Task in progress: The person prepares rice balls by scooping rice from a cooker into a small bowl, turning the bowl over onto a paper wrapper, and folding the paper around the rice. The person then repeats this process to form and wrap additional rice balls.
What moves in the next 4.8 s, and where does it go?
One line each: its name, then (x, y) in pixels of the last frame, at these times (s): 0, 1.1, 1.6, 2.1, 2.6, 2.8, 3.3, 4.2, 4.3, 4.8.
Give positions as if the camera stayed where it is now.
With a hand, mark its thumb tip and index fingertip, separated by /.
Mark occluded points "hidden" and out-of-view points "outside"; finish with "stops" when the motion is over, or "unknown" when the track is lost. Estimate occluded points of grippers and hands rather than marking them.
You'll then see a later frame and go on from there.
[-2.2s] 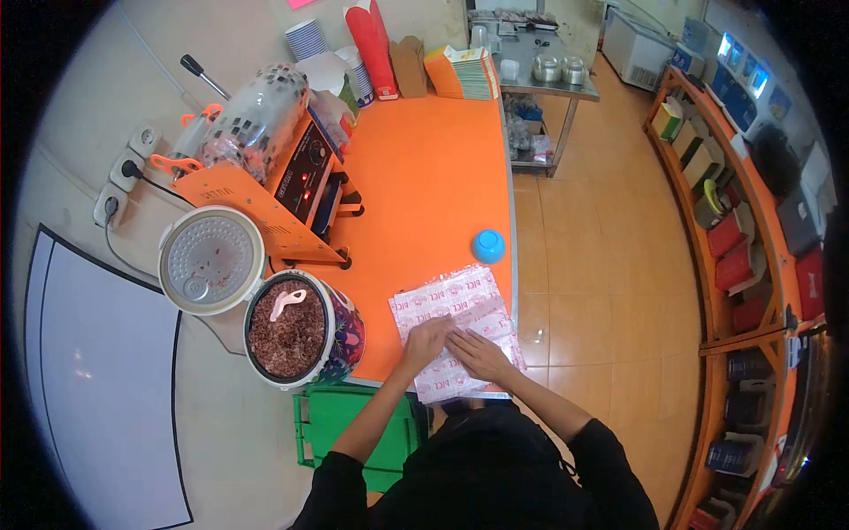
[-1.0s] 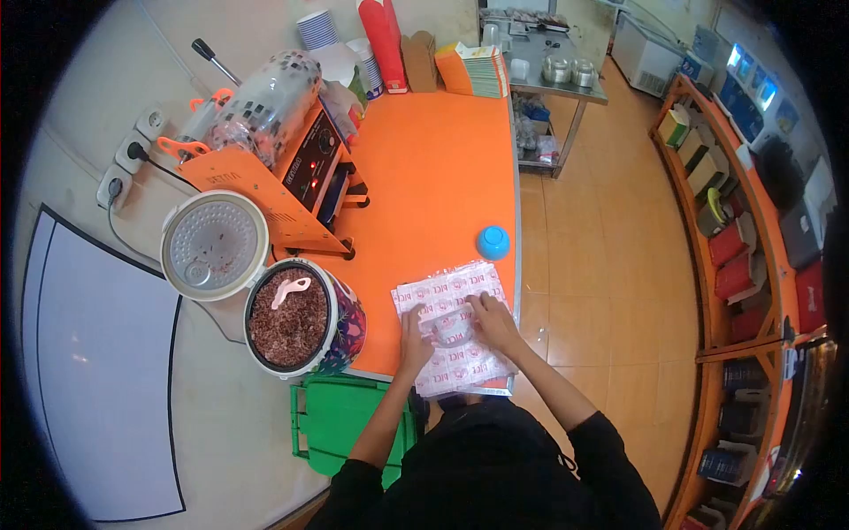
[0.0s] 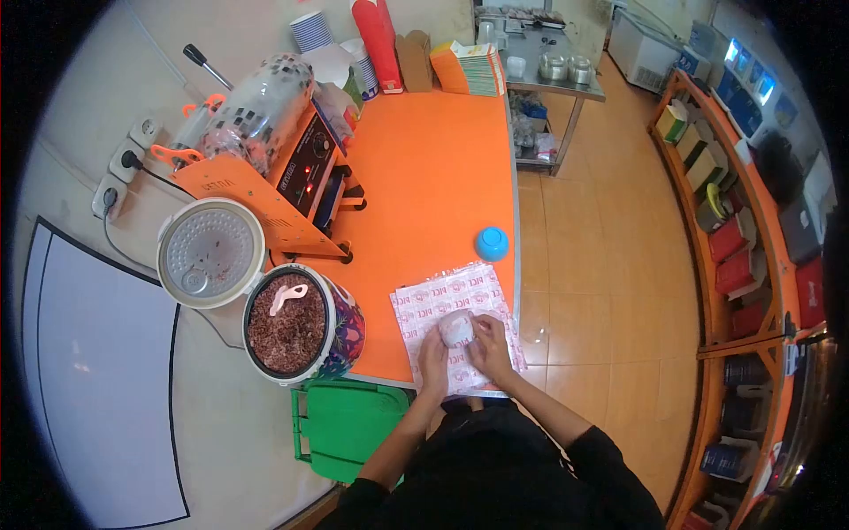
small blue bowl: (491, 244) (487, 238) (409, 337) (302, 415) (253, 350) (252, 342) (253, 320) (240, 326) (241, 329) (246, 332)
pink rice paddle: (287, 297) (287, 297) (287, 297) (267, 307) (267, 275) (268, 285) (270, 289) (263, 306) (266, 306) (262, 284)
printed paper rice wrapper: (456, 329) (391, 246) (392, 253) stops
left hand: (434, 334)/(437, 324) (405, 244)/(382, 241) (428, 344)/(393, 312) (313, 418)/(294, 410) (264, 341)/(239, 348) (263, 334)/(239, 340) (261, 312)/(240, 321) (213, 317)/(238, 316) (214, 322)/(238, 318) (252, 346)/(226, 330)
right hand: (471, 347)/(470, 318) (484, 249)/(489, 222) (364, 278)/(379, 266) (266, 294)/(278, 284) (275, 273)/(271, 264) (272, 284)/(273, 273) (272, 293)/(277, 281) (267, 314)/(269, 308) (273, 312)/(275, 306) (262, 289)/(263, 283)

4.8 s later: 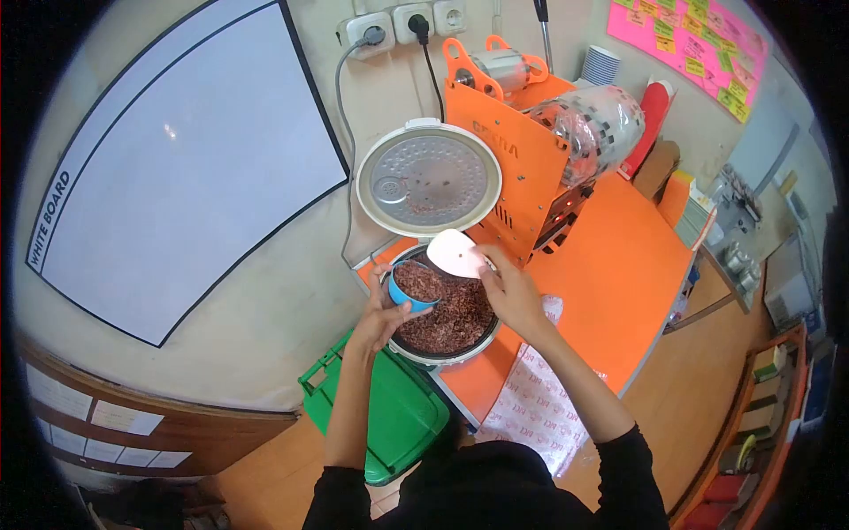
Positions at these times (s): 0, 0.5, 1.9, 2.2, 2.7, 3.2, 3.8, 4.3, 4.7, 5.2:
small blue bowl: (415, 286) (415, 290) (408, 291) (406, 297) (440, 345) (543, 406) (618, 365) stops
pink rice paddle: (458, 256) (423, 292) (415, 283) (411, 294) (448, 276) (456, 279) stops
left hand: (414, 306)/(394, 265) (429, 319)/(400, 268) (387, 268)/(421, 283) (377, 279)/(415, 289) (453, 390)/(432, 333) (506, 455)/(518, 434) (504, 452)/(508, 447) (513, 432)/(520, 428) (512, 383)/(512, 391) (513, 382)/(506, 396)
right hand: (480, 275)/(479, 268) (445, 306)/(437, 302) (445, 302)/(433, 288) (441, 312)/(432, 297) (481, 304)/(488, 304) (539, 412)/(558, 394) (613, 365)/(632, 355) (553, 451)/(558, 440) (577, 421)/(575, 423) (536, 438)/(542, 415)

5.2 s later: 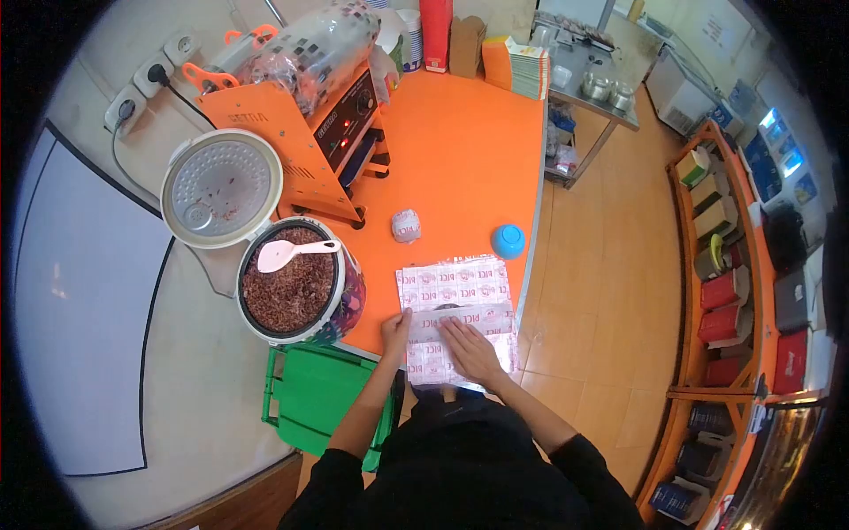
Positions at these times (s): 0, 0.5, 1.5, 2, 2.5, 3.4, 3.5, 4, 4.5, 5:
printed paper rice wrapper: (454, 315) (455, 315) (460, 315) (455, 324) (452, 321) (451, 326) (453, 326) (452, 323) (447, 295) (445, 225)
left hand: (408, 309)/(413, 325) (407, 337)/(415, 346) (445, 320)/(454, 308) (446, 349)/(454, 328) (421, 327)/(428, 321) (445, 343)/(434, 317) (450, 342)/(433, 316) (465, 315)/(452, 307) (439, 272)/(450, 272) (459, 217)/(441, 210)
right hand: (456, 349)/(444, 324) (455, 348)/(444, 322) (457, 345)/(449, 325) (464, 347)/(462, 333) (477, 331)/(477, 316) (468, 342)/(472, 321) (467, 343)/(471, 319) (478, 329)/(464, 312) (464, 312)/(461, 291) (512, 276)/(515, 258)

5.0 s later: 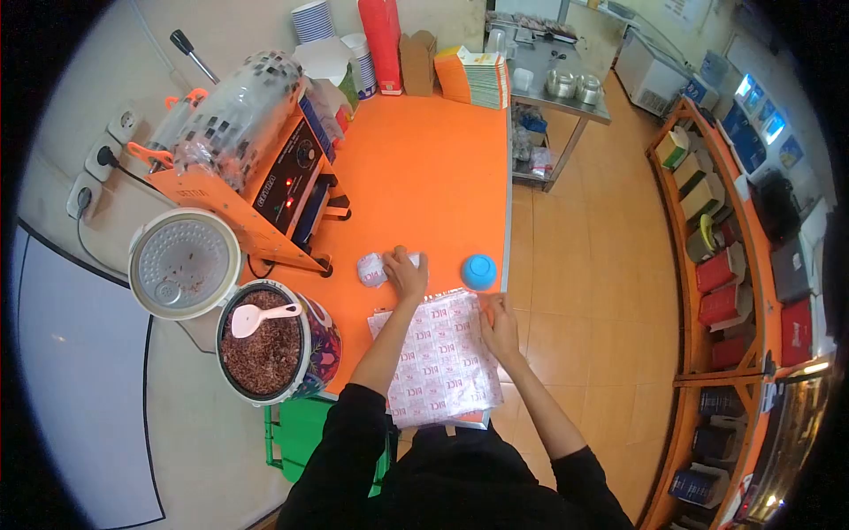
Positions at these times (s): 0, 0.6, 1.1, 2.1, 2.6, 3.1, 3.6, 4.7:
small blue bowl: (479, 272) (439, 314) (339, 424) (265, 430) (312, 420) (313, 408) (313, 410) (232, 342)
pink rice paddle: (259, 317) (259, 317) (249, 317) (241, 325) (226, 314) (241, 330) (239, 302) (245, 306)
left hand: (423, 255)/(405, 250) (450, 336)/(417, 290) (339, 430)/(313, 420) (263, 441)/(239, 419) (302, 436)/(281, 407) (309, 425)/(284, 401) (306, 427)/(285, 405) (239, 339)/(221, 352)
right hand: (482, 314)/(483, 295) (441, 306)/(445, 294) (261, 312)/(266, 297) (236, 322)/(238, 305) (232, 312)/(227, 303) (243, 332)/(246, 319) (237, 304)/(240, 293) (238, 309)/(251, 299)

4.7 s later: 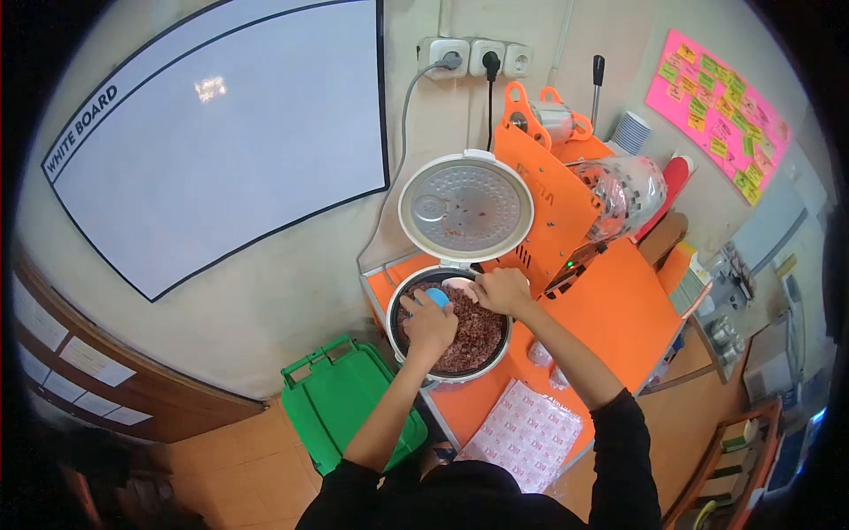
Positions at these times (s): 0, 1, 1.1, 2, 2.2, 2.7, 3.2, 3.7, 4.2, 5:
small blue bowl: (435, 298) (428, 299) (423, 299) (427, 311) (424, 308) (407, 310) (490, 393) (517, 440) (595, 413) (597, 415)
pink rice paddle: (462, 285) (456, 299) (457, 299) (436, 308) (443, 298) (444, 290) (463, 305) stops
left hand: (450, 306)/(416, 294) (414, 272)/(434, 282) (403, 275)/(424, 281) (446, 332)/(415, 293) (443, 328)/(412, 295) (430, 331)/(394, 298) (510, 429)/(482, 375) (486, 480)/(494, 469) (483, 477)/(492, 474) (498, 466)/(502, 462)
right hand: (472, 287)/(485, 291) (478, 320)/(485, 319) (487, 321)/(494, 318) (460, 323)/(459, 329) (469, 309)/(469, 314) (472, 304)/(471, 299) (534, 380)/(499, 391) (510, 449)/(534, 433) (597, 411)/(616, 407) (523, 482)/(527, 480)

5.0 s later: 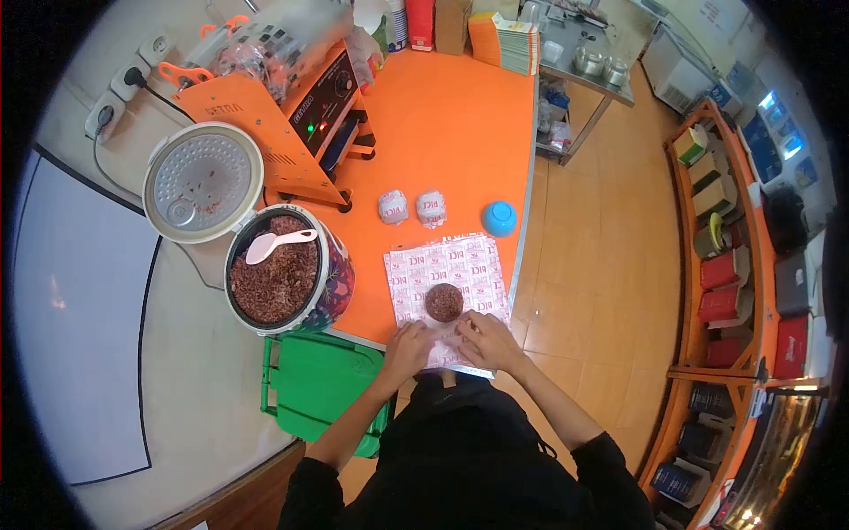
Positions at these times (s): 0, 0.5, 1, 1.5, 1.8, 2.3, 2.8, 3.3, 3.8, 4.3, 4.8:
left hand: (431, 343)/(432, 336) (399, 295)/(406, 304) (376, 310)/(384, 317) (402, 282)/(405, 279) (410, 298)/(416, 281) (440, 287)/(447, 282) (447, 325)/(453, 304) (419, 312)/(421, 306) (424, 297)/(427, 288) (448, 325)/(434, 299) (446, 285)/(446, 279)
right hand: (463, 342)/(466, 336) (491, 288)/(492, 286) (450, 325)/(438, 298) (453, 326)/(441, 299) (454, 326)/(442, 301) (454, 324)/(443, 300) (457, 324)/(453, 313) (478, 309)/(473, 294) (461, 291)/(458, 279) (464, 322)/(464, 296) (463, 311)/(456, 289)

